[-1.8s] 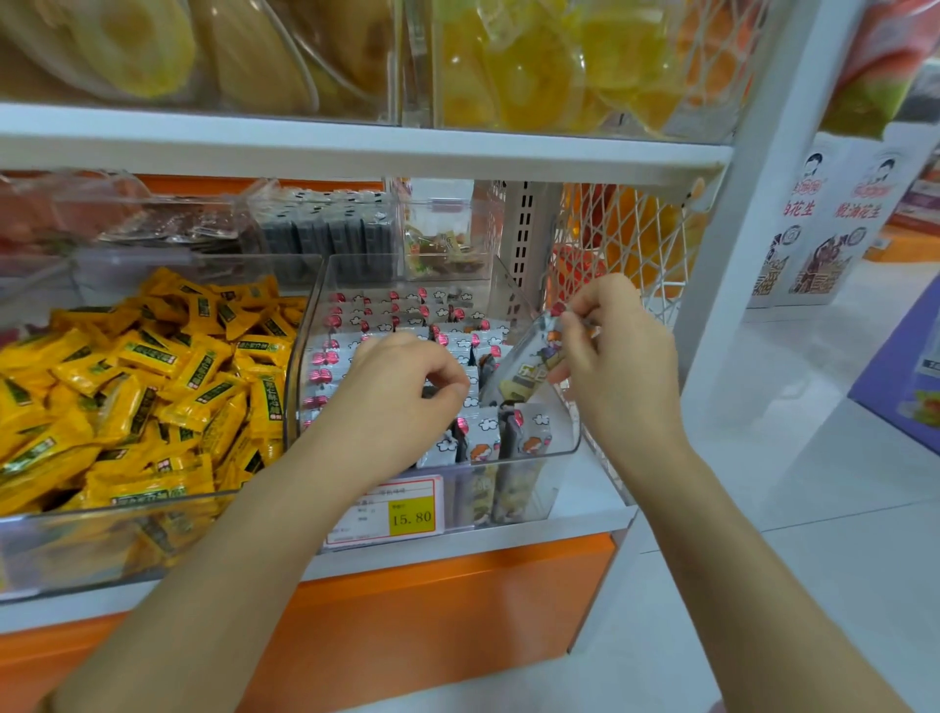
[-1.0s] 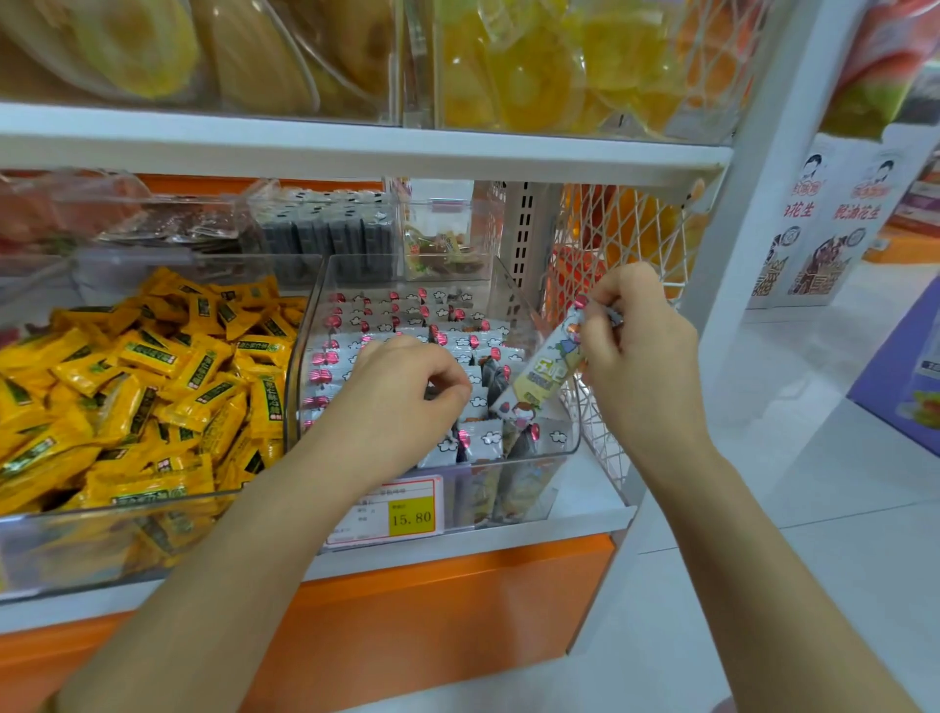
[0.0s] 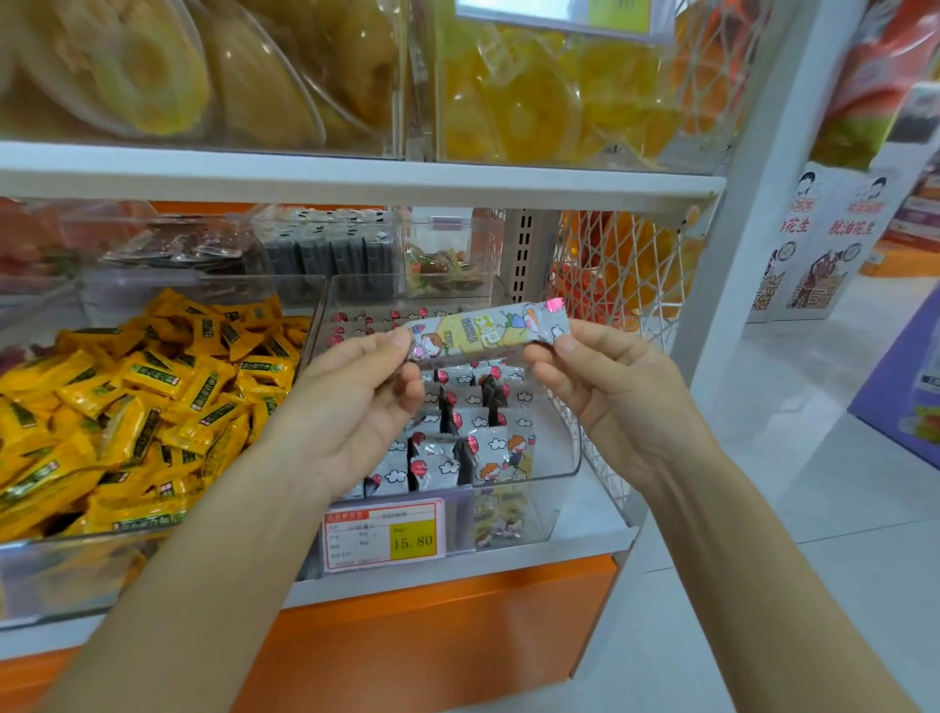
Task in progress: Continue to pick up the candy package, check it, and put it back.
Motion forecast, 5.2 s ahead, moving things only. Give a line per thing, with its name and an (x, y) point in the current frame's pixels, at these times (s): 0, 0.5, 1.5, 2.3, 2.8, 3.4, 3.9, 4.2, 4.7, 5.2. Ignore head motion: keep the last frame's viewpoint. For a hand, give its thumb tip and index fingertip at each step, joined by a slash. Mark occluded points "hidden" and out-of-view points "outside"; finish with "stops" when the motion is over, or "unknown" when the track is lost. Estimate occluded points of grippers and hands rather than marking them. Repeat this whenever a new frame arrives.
silver cartoon candy packet: (485, 332) (495, 349) (507, 383) (519, 362) (584, 351) (551, 421) (528, 421) stops
silver cartoon candy packet: hidden hidden hidden hidden hidden hidden hidden (519, 390) (528, 348) (491, 343)
left hand: (411, 335)/(411, 335) (437, 348)/(449, 329) (483, 363)/(484, 352) (459, 333)/(471, 356) (530, 430)/(505, 392) (516, 438)/(518, 440) (466, 407)/(488, 406) (445, 389)/(472, 387) (450, 350)/(459, 328) (406, 335)/(428, 347)
right hand: (551, 340)/(550, 327) (564, 332)/(555, 317) (528, 340)/(527, 343) (532, 376)/(538, 316) (584, 324)/(601, 314) (510, 421)/(515, 392) (529, 352)/(508, 348) (514, 362)/(512, 365) (595, 308)/(602, 316) (550, 343)/(546, 335)

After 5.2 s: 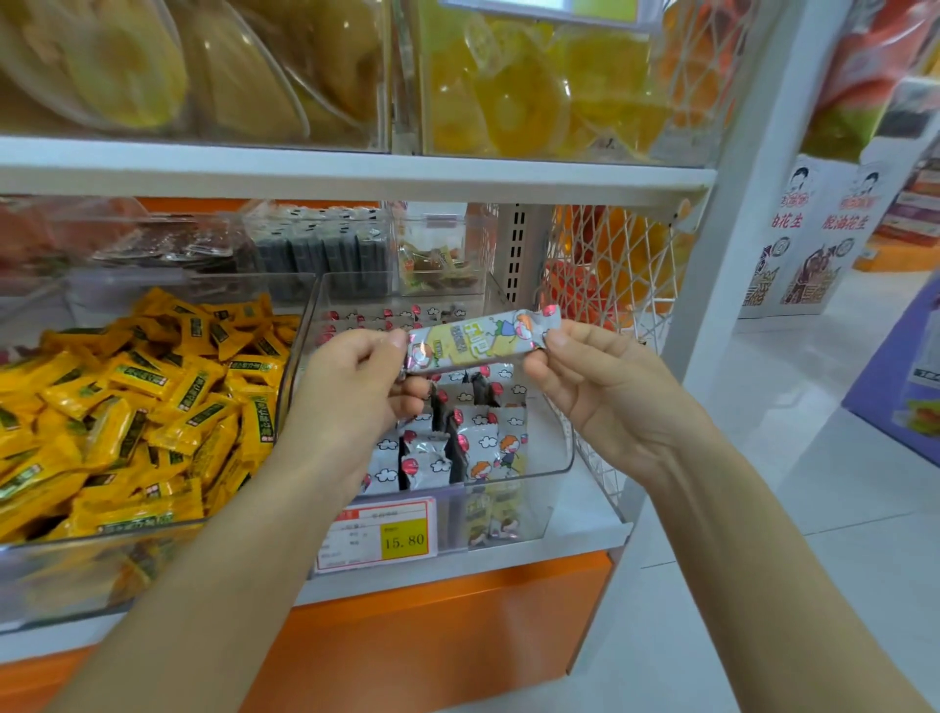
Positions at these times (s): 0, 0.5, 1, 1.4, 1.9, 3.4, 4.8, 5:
silver cartoon candy packet: (482, 340) (490, 323) (494, 326) (486, 328) (476, 349) (585, 333) (497, 406) (500, 404)
left hand: (397, 332)/(419, 344) (417, 354)/(424, 326) (428, 346)/(422, 333) (408, 333)/(417, 329) (432, 341)/(426, 296) (507, 403)/(516, 394) (450, 395)/(475, 373) (438, 389)/(466, 362)
right hand: (541, 339)/(537, 331) (559, 334)/(552, 317) (565, 315)/(554, 314) (554, 342)/(562, 322) (522, 350)/(538, 330) (600, 308)/(606, 308) (472, 394)/(475, 396) (491, 372)/(476, 382)

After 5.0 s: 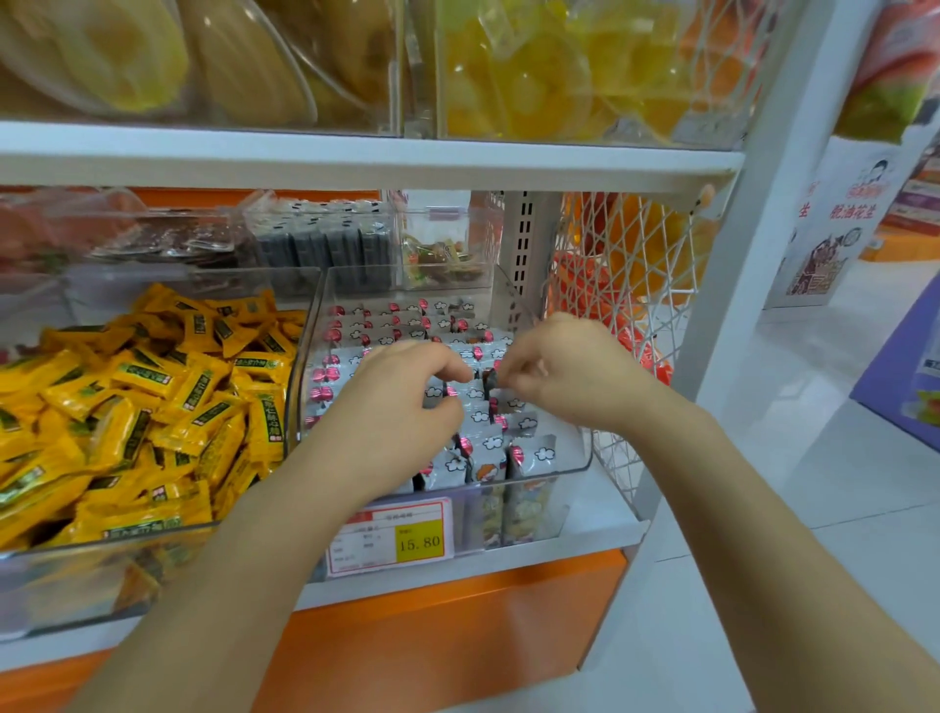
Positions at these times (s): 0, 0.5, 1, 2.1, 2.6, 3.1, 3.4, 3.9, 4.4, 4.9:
silver cartoon candy packet: hidden (507, 373) (523, 326) (484, 318) (483, 337) (501, 357) (495, 354) (498, 323) (510, 337) (506, 378)
left hand: (450, 385)/(479, 357) (428, 372)/(461, 355) (447, 338)/(440, 297) (423, 323)/(425, 323) (436, 327)/(437, 309) (466, 336)/(462, 347) (450, 320)/(436, 360) (430, 303)/(454, 327) (452, 362)/(460, 344) (445, 368)/(457, 359)
right hand: (505, 368)/(488, 378) (498, 355)/(502, 356) (591, 275)/(594, 279) (549, 316)/(551, 315) (529, 328)/(517, 303) (539, 313)/(550, 345) (530, 315)/(541, 343) (533, 336)/(524, 278) (504, 322)/(506, 288) (513, 348)/(487, 366)

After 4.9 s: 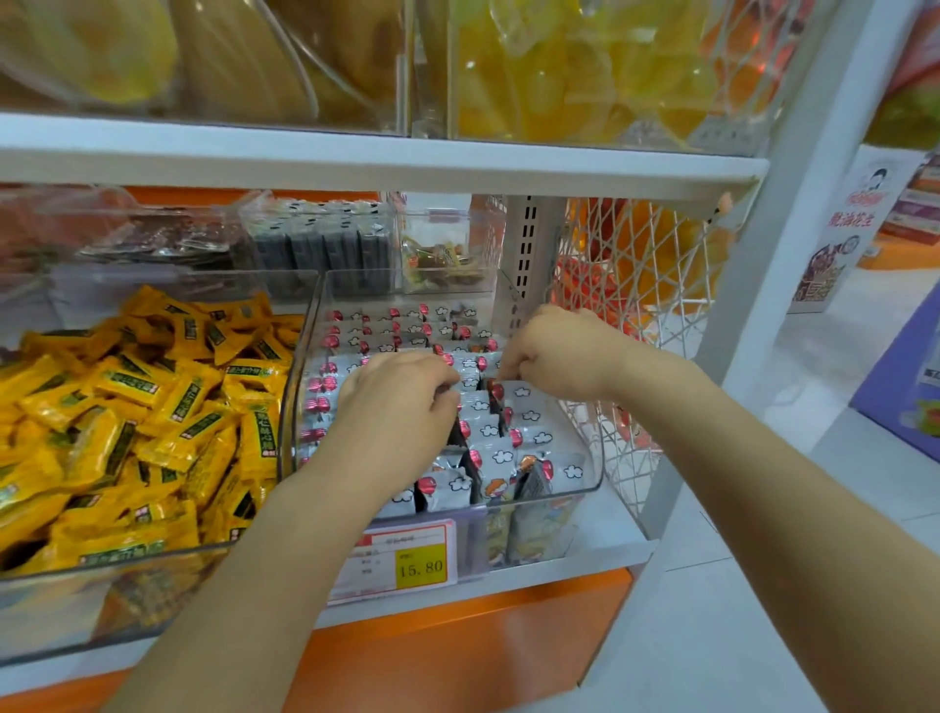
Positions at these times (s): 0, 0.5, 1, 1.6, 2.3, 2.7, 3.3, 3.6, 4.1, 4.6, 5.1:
silver cartoon candy packet: hidden (500, 360) (505, 316) (493, 322) (497, 339) (494, 344) (512, 374) (502, 376) (506, 315) (529, 338) (522, 376)
left hand: (449, 379)/(461, 369) (442, 369)/(455, 354) (444, 335)/(453, 339) (396, 296)/(424, 338) (413, 318)/(433, 338) (427, 322)/(441, 316) (485, 359)/(479, 346) (460, 339)/(447, 371) (466, 321)/(489, 320) (487, 382)/(475, 371) (485, 381)/(470, 360)
right hand: (519, 358)/(491, 376) (498, 335)/(492, 333) (575, 284)/(590, 298) (566, 325)/(562, 331) (565, 316)/(558, 310) (553, 349)/(561, 334) (550, 320)/(553, 347) (534, 334)/(535, 353) (548, 312)/(555, 261) (537, 317)/(533, 275) (518, 350)/(499, 369)

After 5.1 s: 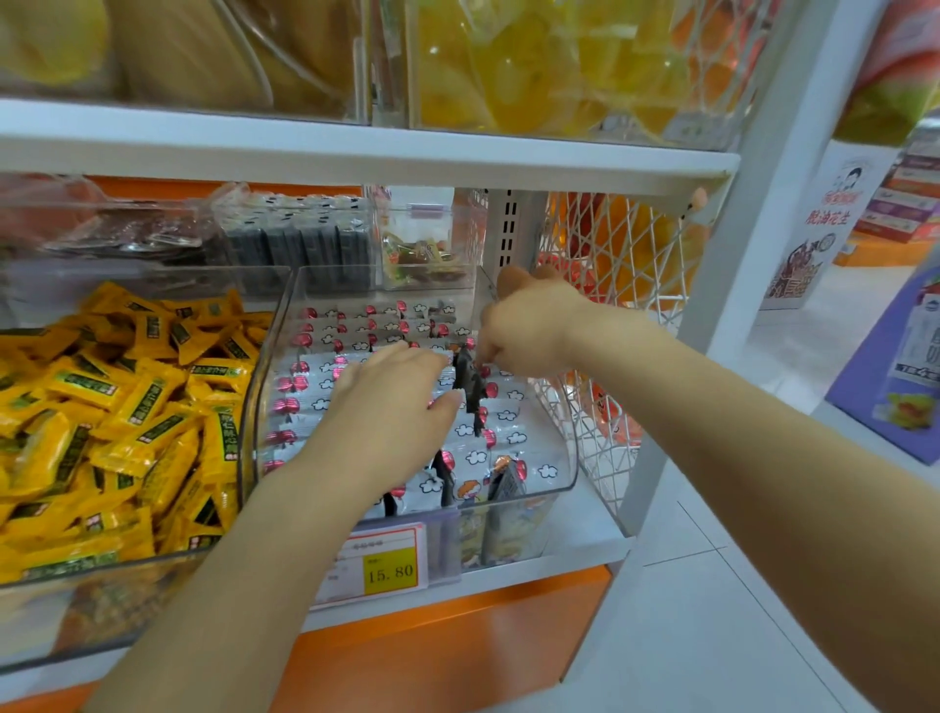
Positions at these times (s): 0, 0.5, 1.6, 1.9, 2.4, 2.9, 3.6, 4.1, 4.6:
silver cartoon candy packet: hidden (474, 342) (488, 303) (482, 314) (449, 311) (457, 309) (456, 339) (469, 362) (470, 367)
left hand: (459, 379)/(445, 358) (436, 374)/(431, 336) (400, 346)/(408, 295) (420, 333)/(422, 306) (373, 295)/(383, 330) (381, 328)/(390, 324) (419, 330)/(419, 294) (457, 355)/(445, 336) (428, 335)/(421, 369)
right hand: (494, 347)/(476, 367) (474, 325)/(466, 321) (535, 260)/(552, 267) (566, 282)/(579, 290) (521, 320)/(516, 314) (531, 327)/(537, 317) (515, 323)/(513, 292) (514, 317)/(519, 333) (505, 316)/(503, 326)

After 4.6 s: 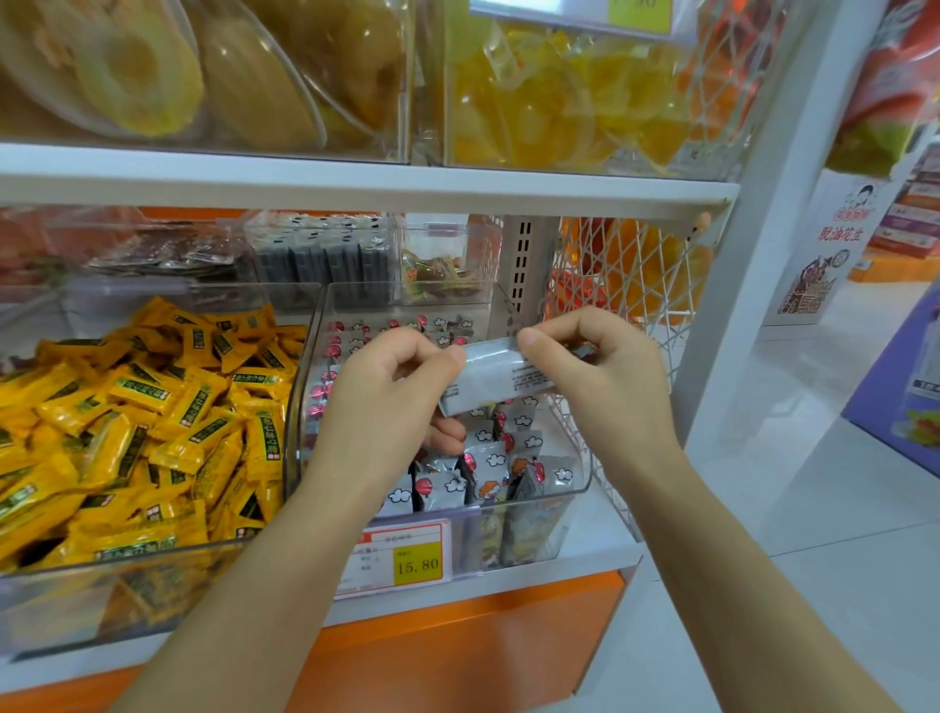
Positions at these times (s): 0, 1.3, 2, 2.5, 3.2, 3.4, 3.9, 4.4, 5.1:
silver cartoon candy packet: (496, 373) (597, 310) (505, 354) (493, 366) (493, 366) (493, 366) hidden hidden hidden
silver cartoon candy packet: hidden hidden hidden hidden (473, 325) (493, 288) (494, 354) (483, 348) (484, 365)
left hand: (454, 346)/(447, 377) (496, 362)/(495, 356) (475, 368)/(498, 360) (424, 363)/(452, 358) (413, 343)/(431, 321) (424, 337)/(418, 299) (416, 344)/(432, 356) (405, 350)/(411, 327) (440, 373)/(443, 331)
right hand: (524, 330)/(522, 339) (586, 298)/(605, 298) (476, 356)/(479, 332) (509, 331)/(478, 337) (481, 285)/(498, 292) (530, 257)/(535, 268) (558, 345)/(570, 371) (563, 352)/(552, 359) (553, 355)/(560, 356)

